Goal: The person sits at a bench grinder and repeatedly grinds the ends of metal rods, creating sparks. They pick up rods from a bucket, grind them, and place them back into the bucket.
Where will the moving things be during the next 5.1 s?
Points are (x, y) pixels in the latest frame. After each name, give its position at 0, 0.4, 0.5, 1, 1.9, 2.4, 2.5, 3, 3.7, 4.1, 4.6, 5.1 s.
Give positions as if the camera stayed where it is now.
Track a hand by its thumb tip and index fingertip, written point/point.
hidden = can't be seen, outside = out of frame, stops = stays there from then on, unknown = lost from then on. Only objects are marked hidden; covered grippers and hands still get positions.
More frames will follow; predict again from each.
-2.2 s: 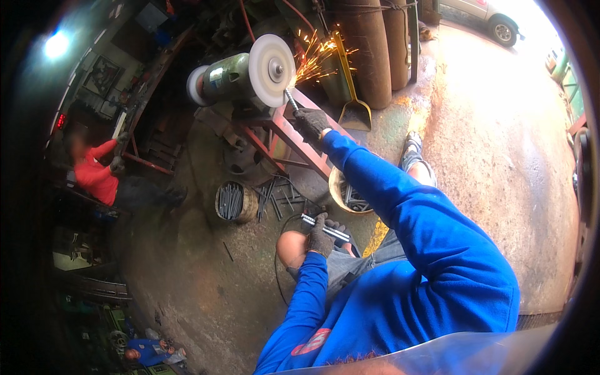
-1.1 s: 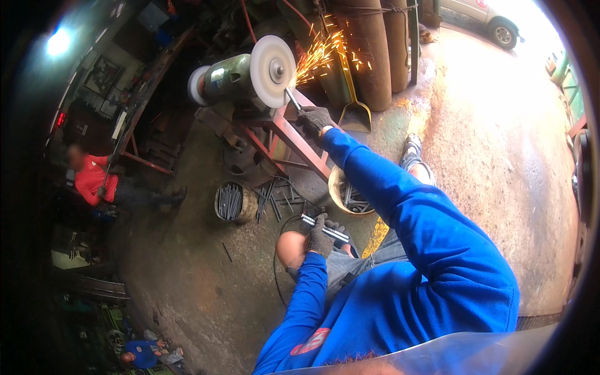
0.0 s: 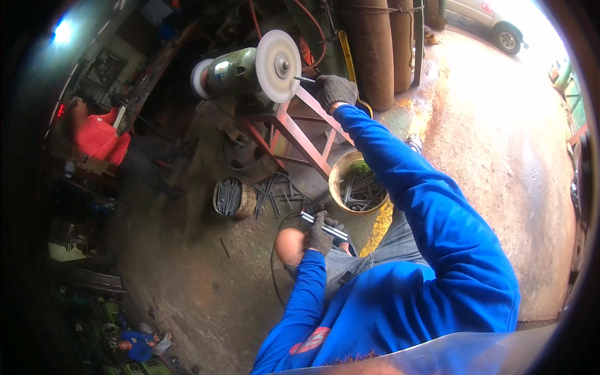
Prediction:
short ribbed steel rod: (308, 81) (306, 83) (306, 83) (348, 128) (381, 185) (379, 190) (381, 184) (385, 200) (388, 176) (392, 161) (345, 96) (314, 86)
left hand: (320, 214)/(326, 213) (322, 213)/(328, 212) (323, 212)/(328, 212) (318, 212)/(323, 212) (319, 214)/(323, 209) (334, 208)/(337, 202) (321, 209)/(326, 205) (323, 208)/(327, 206) (326, 208)/(331, 206) (322, 205)/(328, 204) (322, 208)/(330, 208) (322, 212)/(326, 211)
right hand: (322, 90)/(319, 86) (323, 86)/(319, 85) (322, 86)/(319, 85) (332, 141)/(330, 135) (373, 194)/(372, 186) (385, 201)/(383, 193) (387, 197)/(386, 192) (389, 207)/(390, 204) (384, 189)/(380, 183) (388, 177)/(384, 172) (346, 115)/(342, 110) (333, 98)/(329, 92)

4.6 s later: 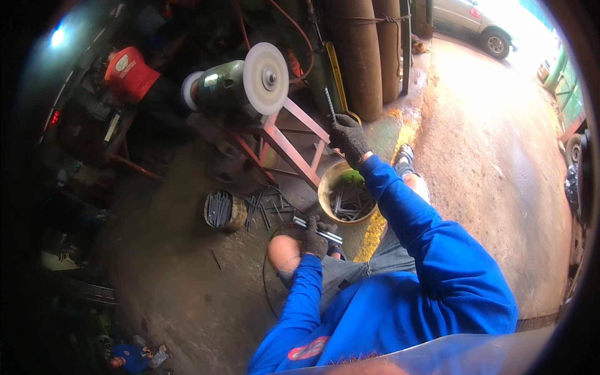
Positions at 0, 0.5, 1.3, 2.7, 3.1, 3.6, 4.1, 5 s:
short ribbed steel rod: (331, 106) (300, 97) (294, 97) (292, 92) stops
right hand: (332, 125)/(329, 120) (319, 109)/(316, 103) (308, 104)/(306, 102) (304, 96)/(305, 96) (306, 97)/(307, 98) (304, 97)/(307, 98) (305, 93)/(303, 93) (305, 92)/(304, 91)

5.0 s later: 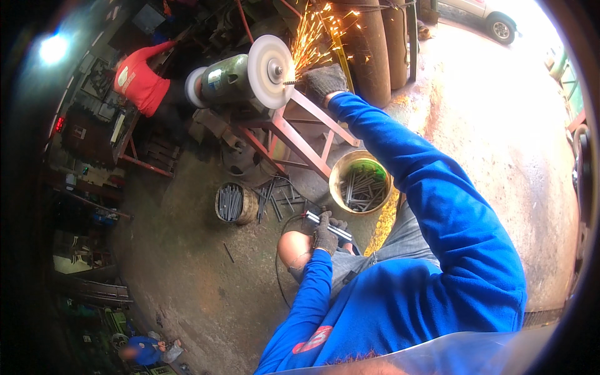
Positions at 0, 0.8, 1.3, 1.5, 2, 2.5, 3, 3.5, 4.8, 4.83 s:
short ribbed steel rod: (296, 82) (296, 85) (296, 85) (295, 85) (294, 87) (294, 86) (296, 86) (296, 84) (373, 145) (373, 143)
bunch of ribbed steel rods: (329, 226) (328, 226) (329, 227) (328, 227) (328, 227) (328, 227) (329, 227) (329, 226) (313, 213) (313, 213)
left hand: (325, 213)/(330, 213) (325, 213)/(330, 213) (325, 213)/(329, 213) (325, 213)/(329, 213) (325, 214)/(329, 213) (324, 214)/(329, 213) (325, 214)/(329, 213) (324, 213)/(330, 213) (303, 208)/(313, 208) (302, 209)/(312, 210)
right hand: (311, 84)/(310, 84) (314, 85)/(310, 86) (312, 86)/(313, 86) (312, 87)/(311, 87) (312, 87)/(311, 86) (311, 88)/(310, 89) (312, 85)/(310, 85) (314, 86)/(313, 86) (375, 160)/(367, 157) (374, 159)/(366, 157)

